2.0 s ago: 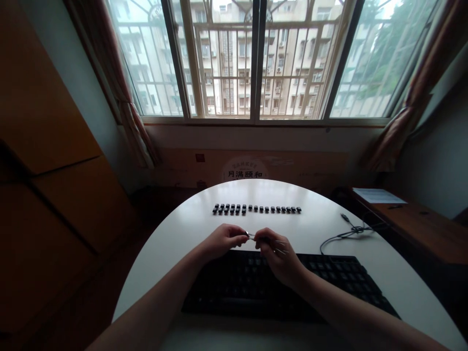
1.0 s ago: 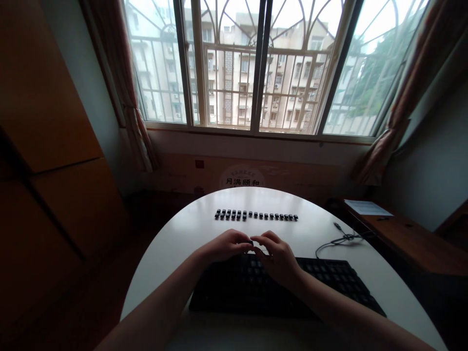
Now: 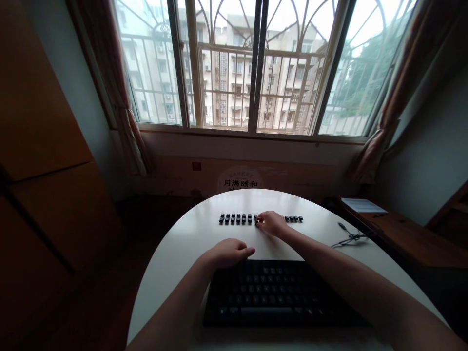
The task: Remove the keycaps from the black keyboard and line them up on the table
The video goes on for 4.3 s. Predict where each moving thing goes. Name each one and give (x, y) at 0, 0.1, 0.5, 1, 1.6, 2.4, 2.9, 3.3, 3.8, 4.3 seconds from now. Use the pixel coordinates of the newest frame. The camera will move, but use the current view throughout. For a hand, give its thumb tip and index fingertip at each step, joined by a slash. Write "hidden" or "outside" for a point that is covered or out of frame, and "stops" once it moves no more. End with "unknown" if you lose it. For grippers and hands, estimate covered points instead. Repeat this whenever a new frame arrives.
wire keycap puller with black handle: hidden hidden hidden hidden (282, 242) (278, 246) (273, 261) (283, 247) (283, 256) hidden
black keycap: hidden hidden hidden hidden hidden (274, 268) (271, 261) (269, 256) (265, 247) (263, 246)
left hand: (257, 250)/(246, 263) (257, 250)/(245, 263) (256, 251)/(244, 262) (255, 251)/(245, 261) (255, 253)/(245, 262) (259, 254)/(249, 260) (258, 253)/(249, 261) (260, 251)/(254, 257) (268, 249)/(265, 251) (267, 248)/(266, 242)
right hand: (259, 224)/(257, 221) (259, 224)/(256, 221) (257, 222)/(255, 220) (272, 202)/(268, 207) (283, 238)/(274, 243) (273, 250)/(273, 258) (268, 266)/(269, 269) (279, 249)/(277, 254) (281, 261)/(275, 259) (279, 256)/(276, 262)

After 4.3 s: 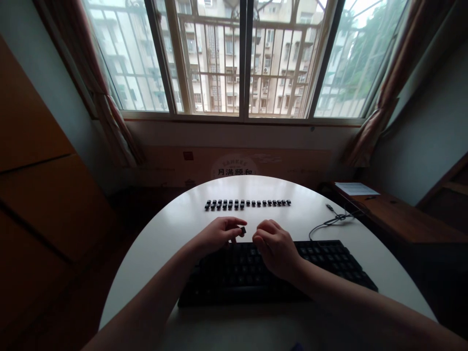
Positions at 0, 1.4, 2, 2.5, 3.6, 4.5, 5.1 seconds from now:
wire keycap puller with black handle: hidden hidden hidden hidden (273, 227) (266, 232) (265, 242)
black keycap: (243, 231) (250, 212) (248, 207) stops
left hand: (245, 233)/(247, 227) (233, 231)/(234, 233) (232, 230)/(233, 232) (231, 230)/(232, 234) (244, 240)/(244, 246) stops
right hand: (255, 239)/(253, 245) (249, 214)/(248, 209) (248, 209)/(247, 206) (256, 188)/(254, 191) (269, 222)/(269, 232) (258, 237)/(260, 244) (255, 249)/(257, 250)

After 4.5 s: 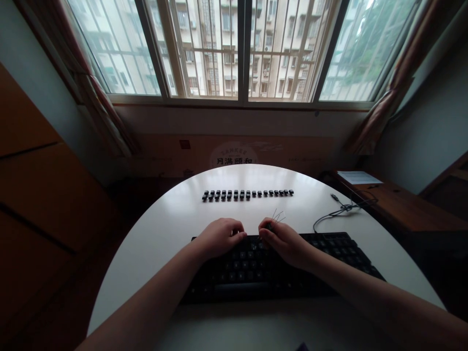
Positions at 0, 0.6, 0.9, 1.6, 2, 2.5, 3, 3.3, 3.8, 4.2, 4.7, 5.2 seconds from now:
wire keycap puller with black handle: (268, 226) (267, 236) (270, 234) (271, 242) (273, 242) (279, 239) (262, 249) hidden hidden hidden hidden hidden
black keycap: (261, 246) hidden hidden (246, 222) (247, 221) (246, 222) (251, 236) (254, 224) (255, 202) (252, 206) stops
left hand: (245, 236)/(243, 239) (246, 235)/(243, 239) (245, 235)/(243, 239) (251, 229)/(252, 228) (250, 228)/(249, 226) (246, 226)/(248, 224) (255, 243)/(253, 244) (249, 233)/(250, 235) (238, 230)/(228, 241) (237, 230)/(227, 241) stops
right hand: (259, 232)/(261, 239) (256, 244)/(258, 245) (260, 239)/(261, 242) (267, 249)/(259, 249) (267, 246)/(260, 247) (271, 237)/(267, 241) (261, 245)/(252, 237) (258, 229)/(252, 227) (258, 203)/(256, 203) (249, 196)/(246, 197) (242, 198)/(241, 201) (247, 194)/(246, 197)

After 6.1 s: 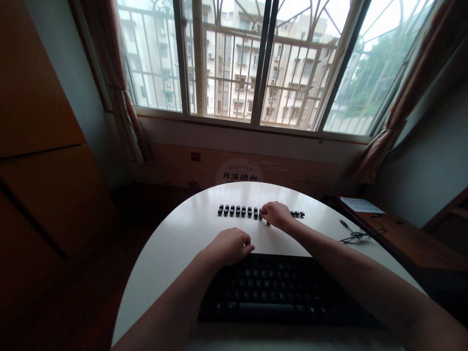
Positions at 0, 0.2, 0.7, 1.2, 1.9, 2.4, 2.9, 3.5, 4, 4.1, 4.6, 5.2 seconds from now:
right hand: (264, 215)/(262, 217) (264, 215)/(262, 215) (263, 217)/(261, 214) (257, 217)/(255, 214) (252, 214)/(249, 212) (265, 206)/(263, 205) (270, 221)/(267, 219) (272, 214)/(267, 214) (270, 219)/(267, 217) (270, 218)/(267, 216) (269, 217)/(267, 214) (272, 203)/(270, 202)

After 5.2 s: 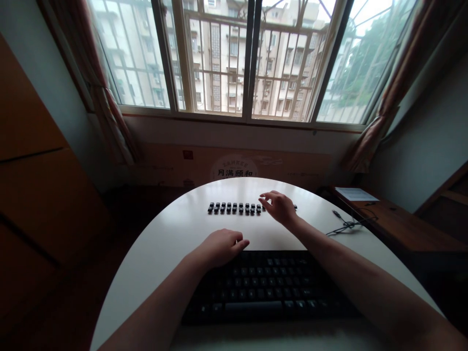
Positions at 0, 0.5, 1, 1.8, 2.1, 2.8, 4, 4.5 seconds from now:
wire keycap puller with black handle: hidden (287, 226) (289, 237) (280, 255) (287, 248) (295, 260) (297, 243) hidden
black keycap: hidden hidden (281, 260) hidden hidden (268, 239) (267, 242) (272, 251)
left hand: (249, 242)/(239, 252) (248, 250)/(241, 252) (261, 254)/(258, 242) (261, 256)/(259, 245) (261, 256)/(259, 246) (268, 244)/(267, 242) (269, 245)/(264, 247) (272, 256)/(269, 255)
right hand: (262, 199)/(261, 198) (285, 215)/(277, 225) (281, 241)/(279, 247) (274, 263)/(276, 263) (279, 253)/(280, 256) (288, 263)/(281, 260) (306, 234)/(287, 243) (290, 255)/(277, 252)

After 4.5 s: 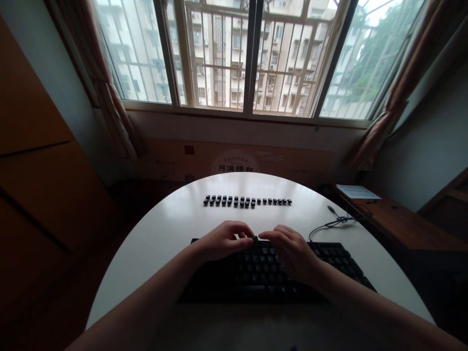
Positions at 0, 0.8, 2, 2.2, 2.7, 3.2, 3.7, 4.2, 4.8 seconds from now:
wire keycap puller with black handle: hidden hidden hidden hidden (283, 228) (282, 228) (277, 236) (280, 238) (284, 248)
black keycap: (255, 239) (263, 207) (257, 205) stops
black keycap: hidden hidden hidden hidden hidden (274, 249) hidden hidden (259, 234)
left hand: (255, 244)/(255, 244) (246, 240)/(249, 241) (245, 241)/(250, 240) (244, 241)/(250, 240) (245, 240)/(248, 242) (247, 240)/(248, 244) (246, 241)/(248, 244) (247, 240)/(248, 244) (252, 235)/(253, 231)
right hand: (273, 244)/(261, 240) (264, 210)/(262, 210) (261, 205)/(258, 201) (266, 188)/(264, 189) (280, 225)/(275, 229) (274, 231)/(273, 237) (269, 242)/(269, 246) (271, 243)/(271, 246) (276, 251)/(271, 246)

